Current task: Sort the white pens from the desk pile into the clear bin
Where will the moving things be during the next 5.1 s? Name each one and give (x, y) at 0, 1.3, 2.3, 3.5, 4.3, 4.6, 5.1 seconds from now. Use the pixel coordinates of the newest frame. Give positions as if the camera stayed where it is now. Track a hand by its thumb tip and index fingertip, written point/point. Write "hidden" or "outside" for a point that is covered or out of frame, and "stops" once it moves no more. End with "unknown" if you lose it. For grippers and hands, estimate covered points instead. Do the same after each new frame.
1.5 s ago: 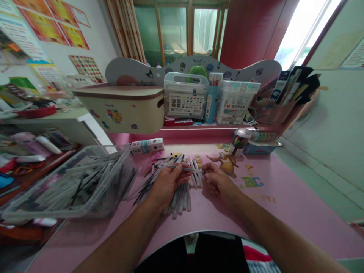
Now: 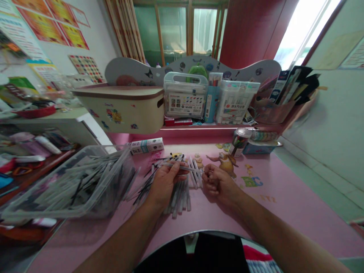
translucent white pen: (187, 168) (189, 185) (193, 195) (93, 153) hidden hidden hidden
translucent white pen: hidden hidden hidden hidden hidden (192, 180) (191, 168)
left hand: (181, 162)/(184, 165) (185, 168)/(189, 172) (192, 176)/(197, 175) (105, 155)/(105, 152) unknown
right hand: (208, 180)/(208, 172) (208, 177)/(206, 171) (207, 183)/(201, 159) (203, 181)/(195, 173) (190, 201)/(192, 197) (198, 192)/(195, 189) (198, 182)/(194, 177)

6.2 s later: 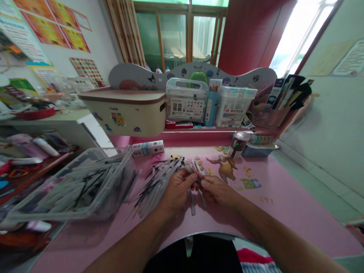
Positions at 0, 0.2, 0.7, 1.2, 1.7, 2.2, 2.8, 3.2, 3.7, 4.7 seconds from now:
translucent white pen: (195, 177) (195, 176) (190, 178) (187, 178) (184, 172) (184, 172) (183, 172) (184, 171) (183, 171) (148, 162)
thin black pen refill: hidden hidden hidden hidden hidden hidden hidden hidden (203, 175) (198, 165)
left hand: (199, 174)/(200, 177) (199, 174)/(200, 176) (194, 171)/(193, 167) (198, 179)/(199, 175) (193, 168)/(193, 168) (192, 168)/(192, 169) (192, 168)/(192, 169) (192, 168)/(192, 169) (193, 169)/(193, 170) (158, 156)/(160, 158)
right hand: (200, 180)/(196, 187) (199, 181)/(197, 187) (205, 172)/(205, 180) (205, 167)/(210, 180) (204, 169)/(208, 177) (203, 171)/(208, 179) (204, 171)/(206, 176) (204, 170)/(205, 177) (203, 168)/(205, 179) (205, 171)/(212, 176)

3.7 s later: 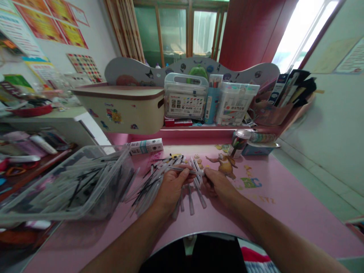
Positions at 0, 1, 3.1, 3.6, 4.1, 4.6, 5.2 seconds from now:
translucent white pen: (182, 170) (146, 160) hidden (107, 155) hidden hidden hidden
thin black pen refill: (202, 174) (197, 164) hidden hidden hidden hidden hidden
left hand: (192, 168)/(192, 169) (156, 154)/(158, 156) unknown
right hand: (203, 167)/(205, 179) (205, 170)/(212, 175) (205, 178)/(199, 172) (203, 185)/(200, 178) (204, 181)/(203, 181) (202, 193)/(204, 197) (200, 195)/(198, 192)

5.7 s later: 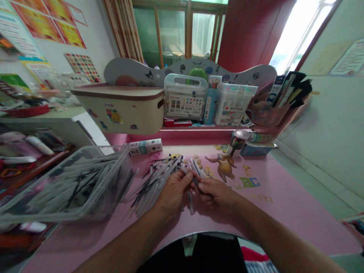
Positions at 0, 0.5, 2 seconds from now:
right hand: (197, 185)/(194, 187) (194, 184)/(184, 180) (193, 183)/(193, 191)

